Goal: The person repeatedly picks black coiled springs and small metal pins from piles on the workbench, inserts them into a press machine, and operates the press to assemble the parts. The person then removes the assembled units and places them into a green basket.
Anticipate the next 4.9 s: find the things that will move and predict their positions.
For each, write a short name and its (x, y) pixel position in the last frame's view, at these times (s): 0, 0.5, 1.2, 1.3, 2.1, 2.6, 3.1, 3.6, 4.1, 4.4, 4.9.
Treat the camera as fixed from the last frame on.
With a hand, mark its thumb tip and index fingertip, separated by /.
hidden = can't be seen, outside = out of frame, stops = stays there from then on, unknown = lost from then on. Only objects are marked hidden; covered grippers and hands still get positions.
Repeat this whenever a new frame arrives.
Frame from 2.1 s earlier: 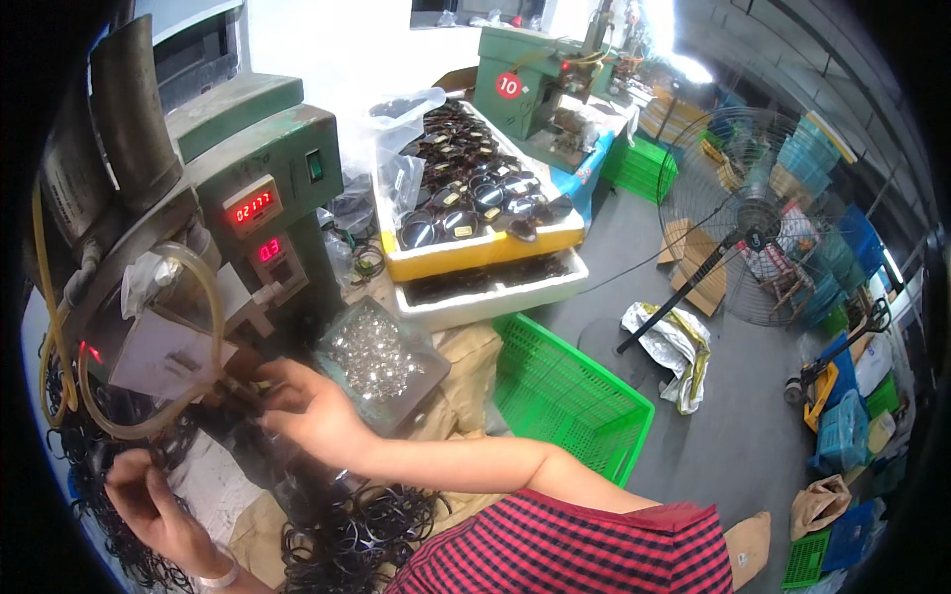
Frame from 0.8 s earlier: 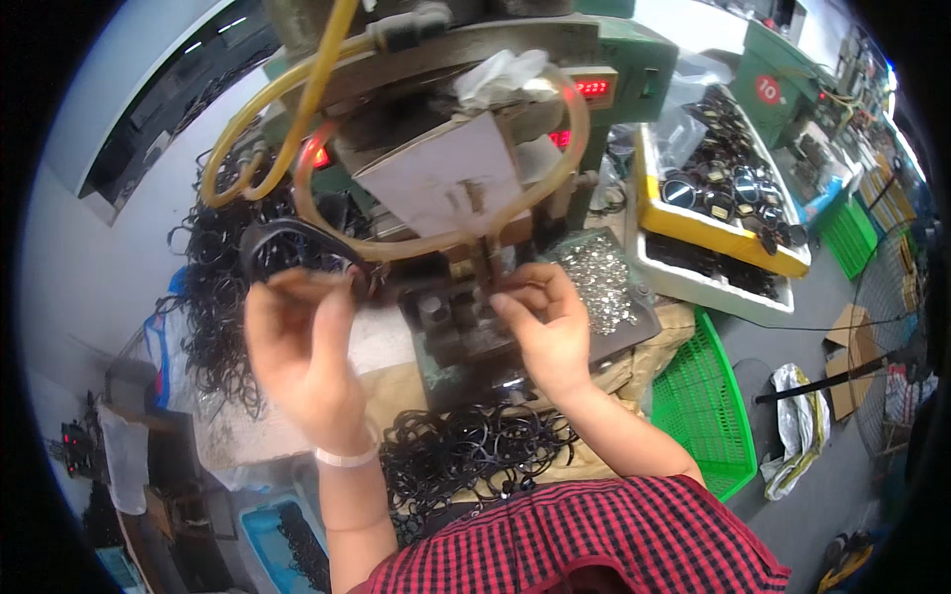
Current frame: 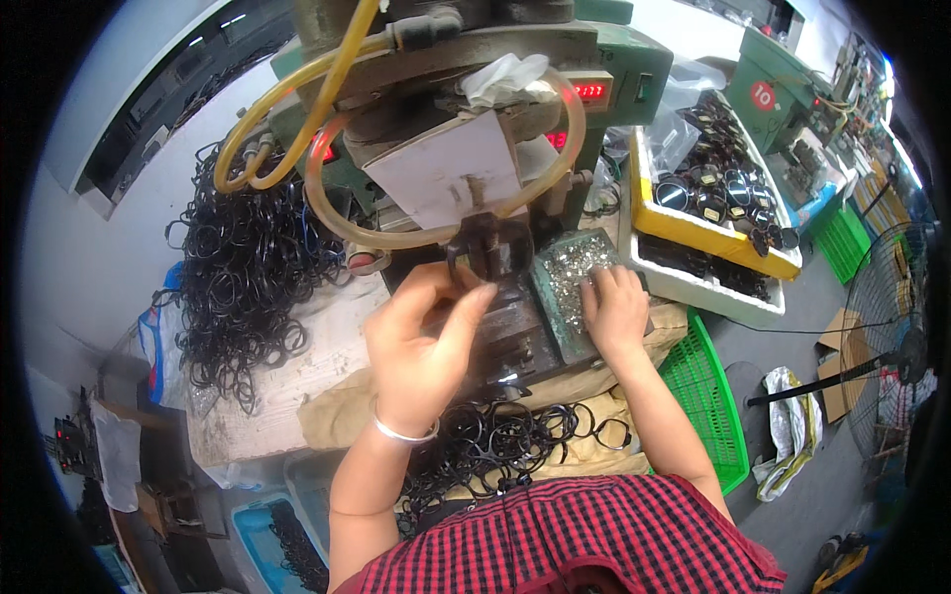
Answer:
black eyeglass frame: (487, 255) (544, 229) (560, 228) (560, 228) (481, 335) hidden hidden hidden hidden hidden hidden
black eyeglass frame: hidden hidden (284, 345) (287, 334) (336, 334) (497, 257) (513, 251) (513, 251) (513, 251) (506, 258) hidden
left hand: (481, 298)/(467, 291) (504, 292)/(487, 270) (260, 343)/(271, 352) (267, 333)/(277, 337) (313, 328)/(320, 326) (486, 297)/(470, 286) (492, 324)/(474, 308) (323, 243)/(325, 226) (357, 354)/(357, 339) (316, 335)/(313, 328) (316, 353)/(294, 338)
right hand: (592, 284)/(597, 275) (571, 282)/(568, 269) (580, 259)/(581, 247) (583, 265)/(583, 253) (502, 291)/(511, 250) (581, 293)/(584, 275) (580, 270)/(576, 260) (582, 274)/(580, 264) (603, 313)/(599, 302) (527, 290)/(525, 265) (508, 299)/(513, 256)

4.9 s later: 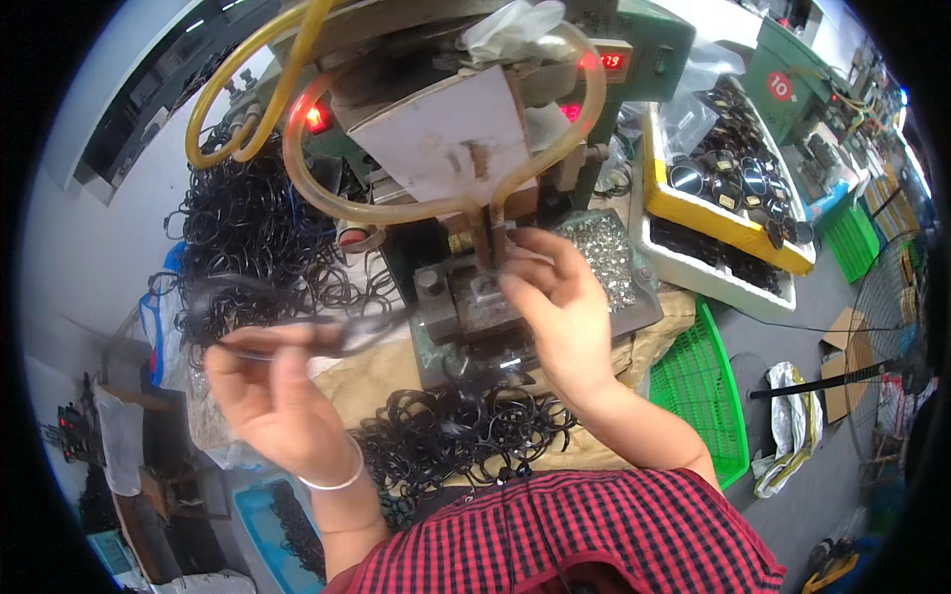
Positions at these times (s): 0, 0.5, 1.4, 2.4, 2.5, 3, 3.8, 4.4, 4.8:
black eyeglass frame: (290, 319) (515, 226) (552, 225) (479, 315) hidden hidden hidden hidden hidden
black eyeglass frame: hidden hidden hidden (323, 291) (290, 308) (511, 226) (529, 230) (529, 230) (508, 232)
left hand: (303, 339)/(278, 323) (495, 274)/(479, 255) (296, 282)/(304, 269) (318, 296)/(308, 290) (281, 330)/(265, 318) (493, 278)/(474, 262) (284, 314)/(281, 306) (347, 311)/(353, 293) (329, 299)/(323, 294)
right hand: (514, 281)/(521, 235) (594, 268)/(601, 261) (602, 260)/(602, 248) (515, 272)/(526, 224) (506, 278)/(521, 226) (597, 277)/(603, 259) (600, 261)/(597, 250) (597, 291)/(592, 279) (528, 269)/(534, 235)

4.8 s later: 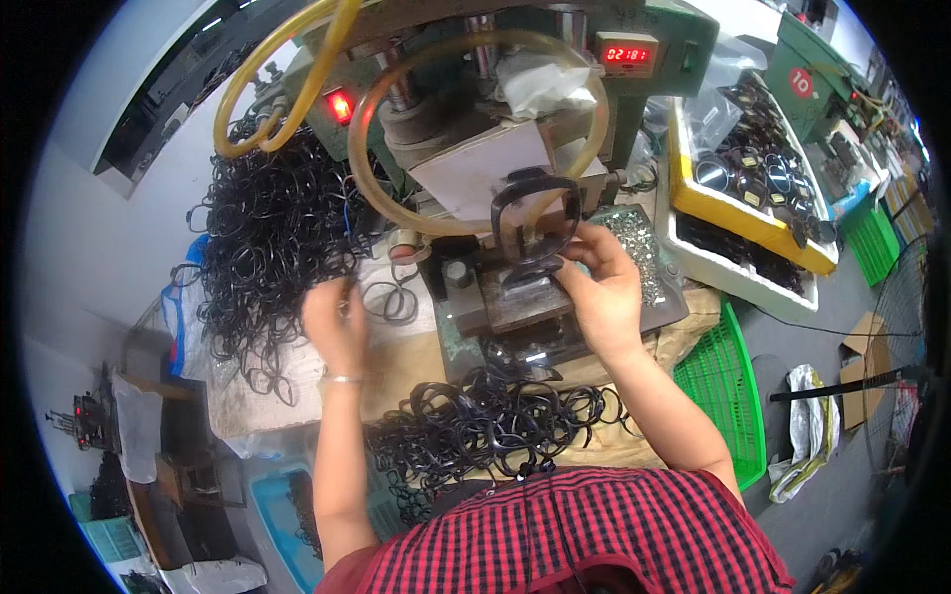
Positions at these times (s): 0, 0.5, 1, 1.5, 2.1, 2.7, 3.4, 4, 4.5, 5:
black eyeglass frame: hidden (308, 318) (518, 239) (545, 207) (549, 221) (549, 221) hidden hidden hidden hidden
black eyeglass frame: hidden (372, 317) (372, 317) (372, 317) (388, 309) (375, 366) (314, 424) (533, 215) (530, 224) (530, 224)
left hand: (353, 292)/(347, 287) (285, 292)/(290, 295) (502, 290)/(492, 276) (527, 261)/(513, 247) (365, 336)/(364, 322) (329, 336)/(351, 365) (284, 416)/(294, 382) (523, 263)/(506, 251) (425, 312)/(412, 298) (386, 312)/(399, 302)
right hand: (553, 263)/(560, 229) (557, 285)/(563, 234) (626, 274)/(634, 266) (637, 254)/(638, 247) (627, 253)/(627, 244) (627, 289)/(621, 273) (532, 276)/(546, 221) (628, 258)/(634, 253) (609, 258)/(615, 254) (612, 264)/(613, 253)

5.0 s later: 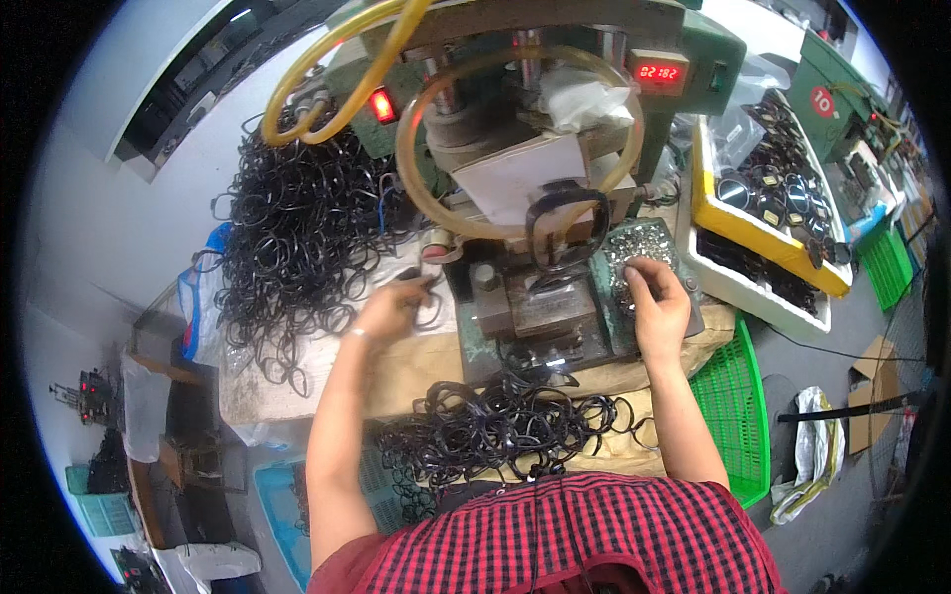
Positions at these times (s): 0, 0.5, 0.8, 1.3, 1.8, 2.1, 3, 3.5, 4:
black eyeglass frame: (425, 294) (405, 294) (402, 289) (427, 294) (569, 227) (612, 225) (612, 225) (561, 236) hidden
black eyeglass frame: hidden hidden hidden hidden hidden hidden (311, 345) (393, 294) (512, 268)
left hand: (408, 311)/(421, 301) (400, 315)/(401, 301) (392, 290)/(390, 289) (411, 321)/(394, 300) (552, 269)/(538, 260) (512, 329)/(494, 299) (291, 352)/(295, 352) (373, 293)/(368, 293) (487, 318)/(470, 286)
right hand: (633, 277)/(635, 265) (634, 308)/(632, 290) (581, 277)/(592, 237) (570, 294)/(580, 243) (631, 282)/(636, 269) (643, 266)/(647, 251) (710, 317)/(709, 305) (578, 274)/(589, 238) (598, 290)/(600, 256)

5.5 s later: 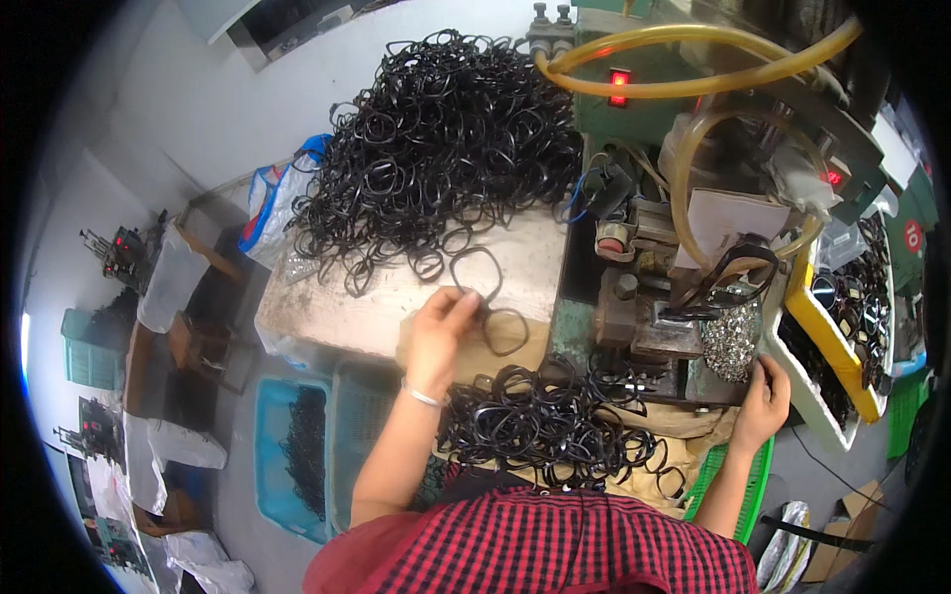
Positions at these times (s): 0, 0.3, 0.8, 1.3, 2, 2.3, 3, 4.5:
black eyeglass frame: (728, 279) (728, 279) (655, 352) hidden hidden hidden hidden hidden
black eyeglass frame: (489, 301) (493, 275) (509, 249) (698, 266) (726, 276) (726, 276) (698, 273) hidden
black eyeglass frame: hidden hidden hidden hidden hidden hidden (469, 253) (723, 267)
left hand: (462, 290)/(461, 291) (485, 269)/(483, 270) (506, 251)/(493, 241) (696, 302)/(686, 280) (413, 273)/(404, 255) (352, 253)/(356, 242) (461, 249)/(459, 244) (691, 305)/(686, 278)
right hand: (759, 367)/(764, 356) (720, 337)/(725, 321) (682, 305)/(701, 268) (727, 335)/(736, 323) (750, 322)/(751, 310) (725, 302)/(726, 295) (700, 317)/(696, 292) (717, 321)/(720, 306)

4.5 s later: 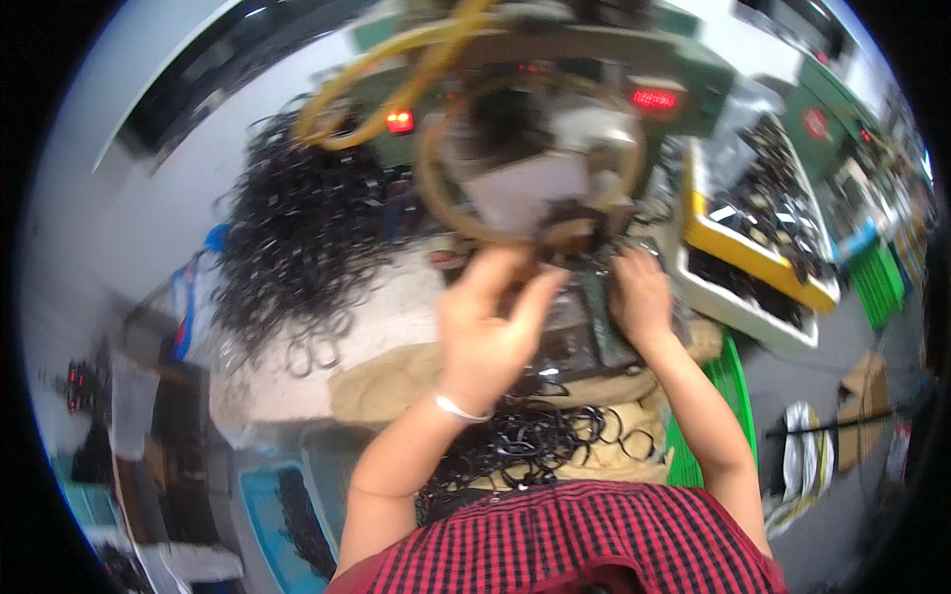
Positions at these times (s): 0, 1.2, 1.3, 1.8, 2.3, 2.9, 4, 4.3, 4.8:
black eyeglass frame: (569, 238) (574, 246) (574, 246) (533, 315) hidden hidden hidden hidden hidden
black eyeglass frame: hidden (382, 294) (386, 286) (386, 274) (563, 256) (587, 243) (566, 255) (554, 262) hidden
black eyeglass frame: hidden hidden hidden hidden hidden hidden (369, 296) (376, 284) (538, 262)
left hand: (557, 284)/(542, 260) (387, 299)/(380, 293) (393, 291)/(386, 286) (371, 287)/(356, 284) (542, 295)/(526, 277) (514, 333)/(505, 312) (371, 303)/(366, 303) (373, 291)/(364, 290) (533, 301)/(510, 275)
right hand: (626, 284)/(623, 268) (647, 316)/(644, 302) (605, 290)/(606, 268) (558, 284)/(575, 243) (629, 298)/(636, 280) (657, 286)/(659, 277) (576, 284)/(583, 254) (571, 285)/(583, 247) (615, 296)/(620, 270)

